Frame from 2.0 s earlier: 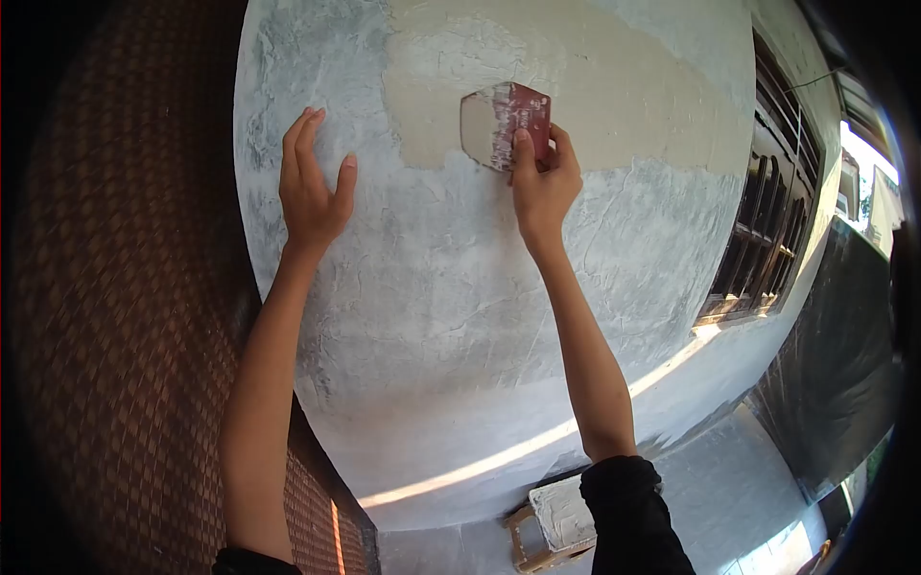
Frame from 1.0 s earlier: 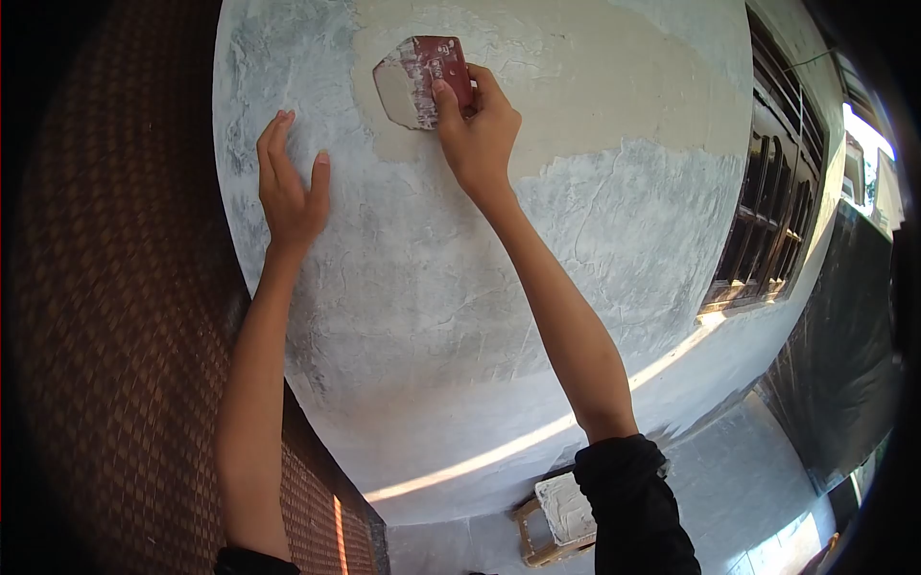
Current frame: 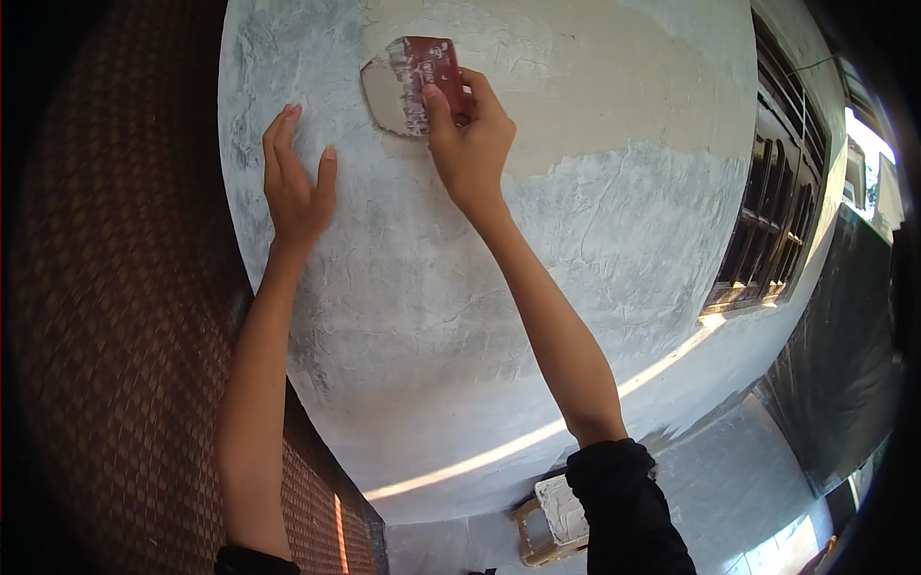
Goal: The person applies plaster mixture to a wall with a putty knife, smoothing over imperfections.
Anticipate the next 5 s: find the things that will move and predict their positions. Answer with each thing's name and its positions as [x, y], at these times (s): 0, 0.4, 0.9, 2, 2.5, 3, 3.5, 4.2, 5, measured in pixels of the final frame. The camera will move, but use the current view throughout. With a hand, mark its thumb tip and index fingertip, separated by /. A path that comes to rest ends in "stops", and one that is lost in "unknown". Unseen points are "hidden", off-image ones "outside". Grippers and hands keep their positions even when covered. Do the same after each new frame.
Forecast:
red plastic putty knife: [413, 86] [611, 94] [605, 85] [575, 88] [510, 103] [511, 103] [421, 74] [530, 54] [542, 91]
right hand: [428, 90]/[445, 76] [621, 100]/[628, 103] [602, 87]/[609, 90] [589, 95]/[594, 93] [527, 108]/[537, 103] [529, 109]/[538, 104] [429, 80]/[448, 68] [542, 59]/[555, 57] [557, 98]/[569, 96]

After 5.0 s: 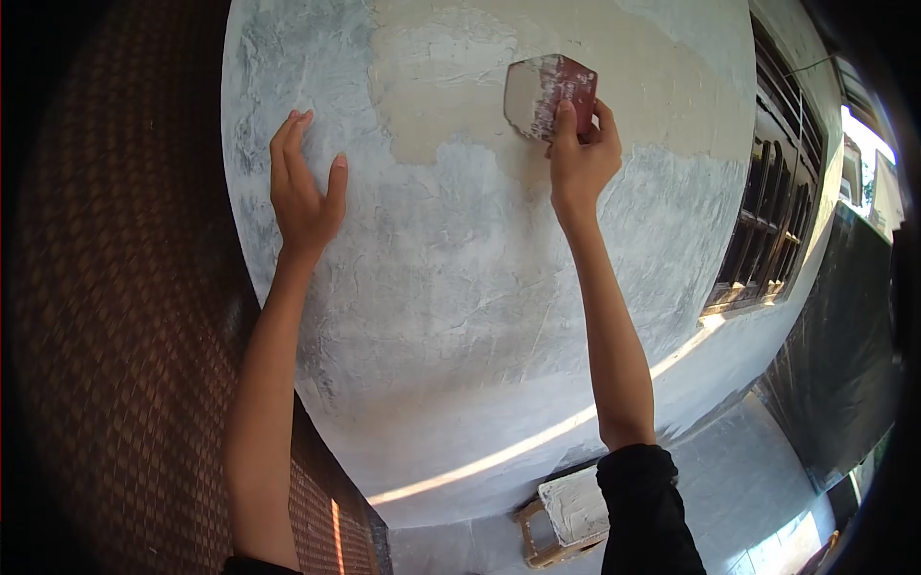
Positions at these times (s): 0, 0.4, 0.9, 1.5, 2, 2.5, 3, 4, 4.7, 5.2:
red plastic putty knife: [550, 96] [552, 121] [587, 121] [603, 113] [575, 109] [557, 80] [478, 77] [610, 106] [486, 104] [681, 336]
left hand: [339, 155]/[306, 114] [341, 155]/[306, 113] [341, 153]/[307, 113] [339, 154]/[309, 112] [353, 149]/[326, 113] [348, 151]/[325, 116] [347, 153]/[324, 119] [351, 152]/[328, 117] [358, 163]/[327, 119] [444, 368]/[416, 324]
right hand: [565, 104]/[575, 102] [566, 126]/[574, 121] [601, 124]/[606, 121] [615, 121]/[619, 118] [592, 115]/[600, 111] [574, 87]/[580, 84] [495, 80]/[507, 75] [615, 111]/[619, 108] [497, 108]/[505, 104] [696, 343]/[697, 334]

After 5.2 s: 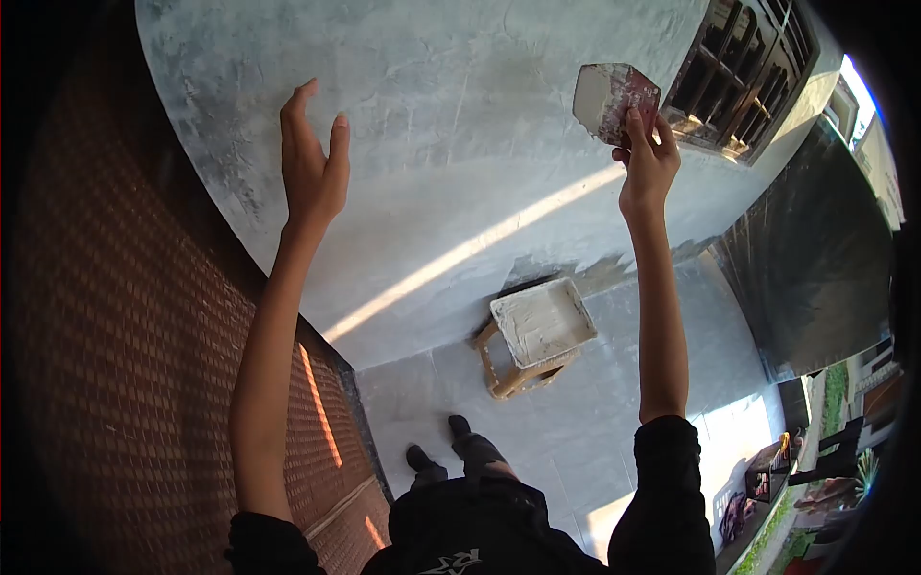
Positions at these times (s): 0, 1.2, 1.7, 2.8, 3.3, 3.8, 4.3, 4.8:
red plastic putty knife: [616, 103] [585, 325] [564, 329] [563, 334] [568, 321] [581, 254] [613, 71] outside
left hand: [343, 115]/[314, 81] [535, 351]/[521, 339] [537, 358]/[514, 342] [539, 357]/[514, 342] [540, 355]/[513, 342] [521, 300]/[500, 287] [497, 151]/[464, 122] outside
right hand: [632, 109]/[636, 108] [591, 324]/[593, 319] [569, 326]/[566, 322] [566, 330]/[561, 328] [570, 316]/[567, 312] [589, 248]/[581, 247] [626, 80]/[617, 74] outside

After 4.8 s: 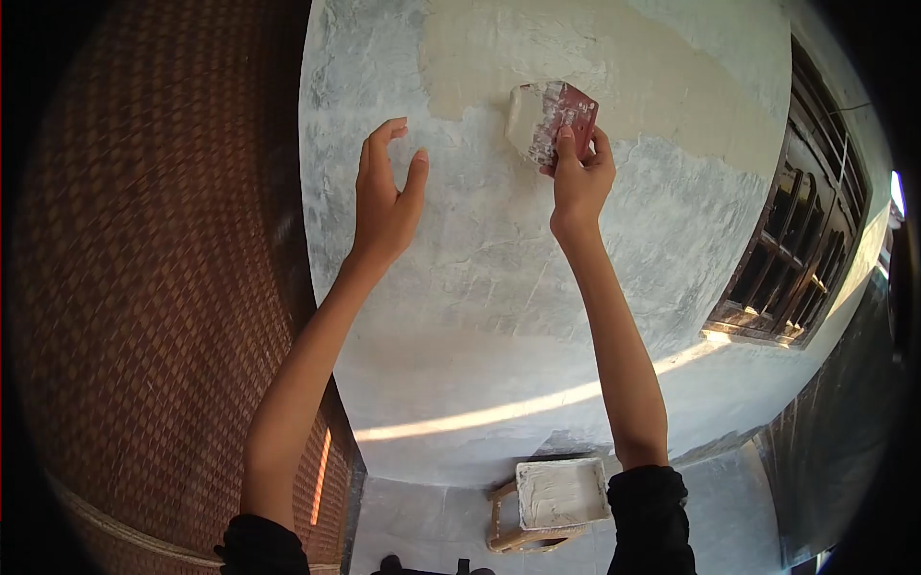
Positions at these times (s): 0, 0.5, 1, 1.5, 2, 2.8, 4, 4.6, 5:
red plastic putty knife: [551, 124] [471, 103] [478, 135] [476, 163] [483, 188] [495, 117] [562, 115] [538, 133] [567, 154]
left hand: [422, 156]/[404, 122] [400, 113]/[386, 83] [406, 127]/[396, 97] [407, 128]/[396, 99] [406, 119]/[397, 89] [409, 115]/[401, 87] stops
right hand: [565, 128]/[566, 125] [500, 126]/[482, 103] [491, 163]/[469, 141] [479, 192]/[467, 171] [499, 207]/[499, 190] [502, 124]/[519, 116] [565, 117]/[578, 118] [544, 139]/[560, 137] [575, 158]/[587, 156]

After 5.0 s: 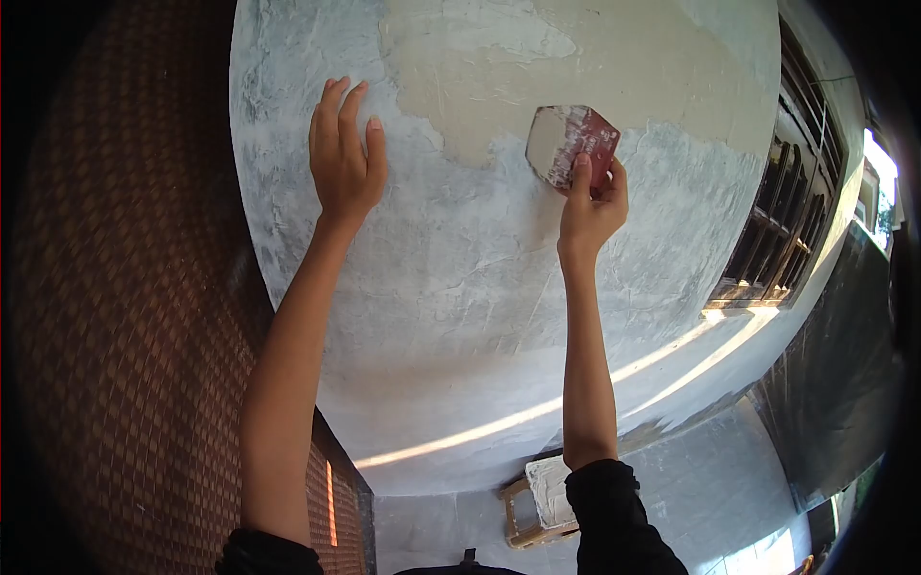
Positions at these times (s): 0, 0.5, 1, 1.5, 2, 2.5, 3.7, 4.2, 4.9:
red plastic putty knife: [571, 149] [512, 130] [533, 128] [598, 146] [494, 109] [494, 98] [567, 146] [507, 122] [559, 127]
right hand: [583, 155]/[593, 151] [527, 137]/[538, 128] [546, 137]/[555, 133] [608, 153]/[612, 147] [511, 116]/[521, 108] [507, 105]/[523, 95] [578, 153]/[587, 146] [522, 129]/[533, 120] [575, 133]/[581, 129]

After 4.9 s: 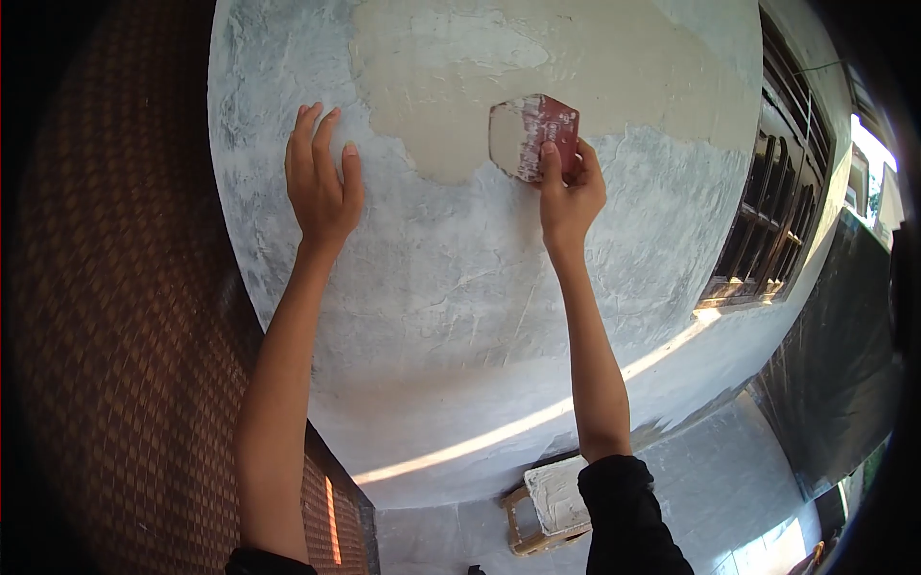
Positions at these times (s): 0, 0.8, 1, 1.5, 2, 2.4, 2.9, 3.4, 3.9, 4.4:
red plastic putty knife: [534, 138] [539, 103] [476, 92] [495, 119] [497, 101] [524, 126] [600, 132] [566, 114] [509, 140] [470, 112]
right hand: [551, 144]/[557, 138] [552, 107]/[559, 103] [493, 98]/[504, 88] [511, 122]/[524, 115] [511, 105]/[525, 101] [538, 132]/[549, 126] [607, 136]/[612, 131] [579, 121]/[584, 116] [526, 151]/[531, 142] [486, 120]/[499, 108]

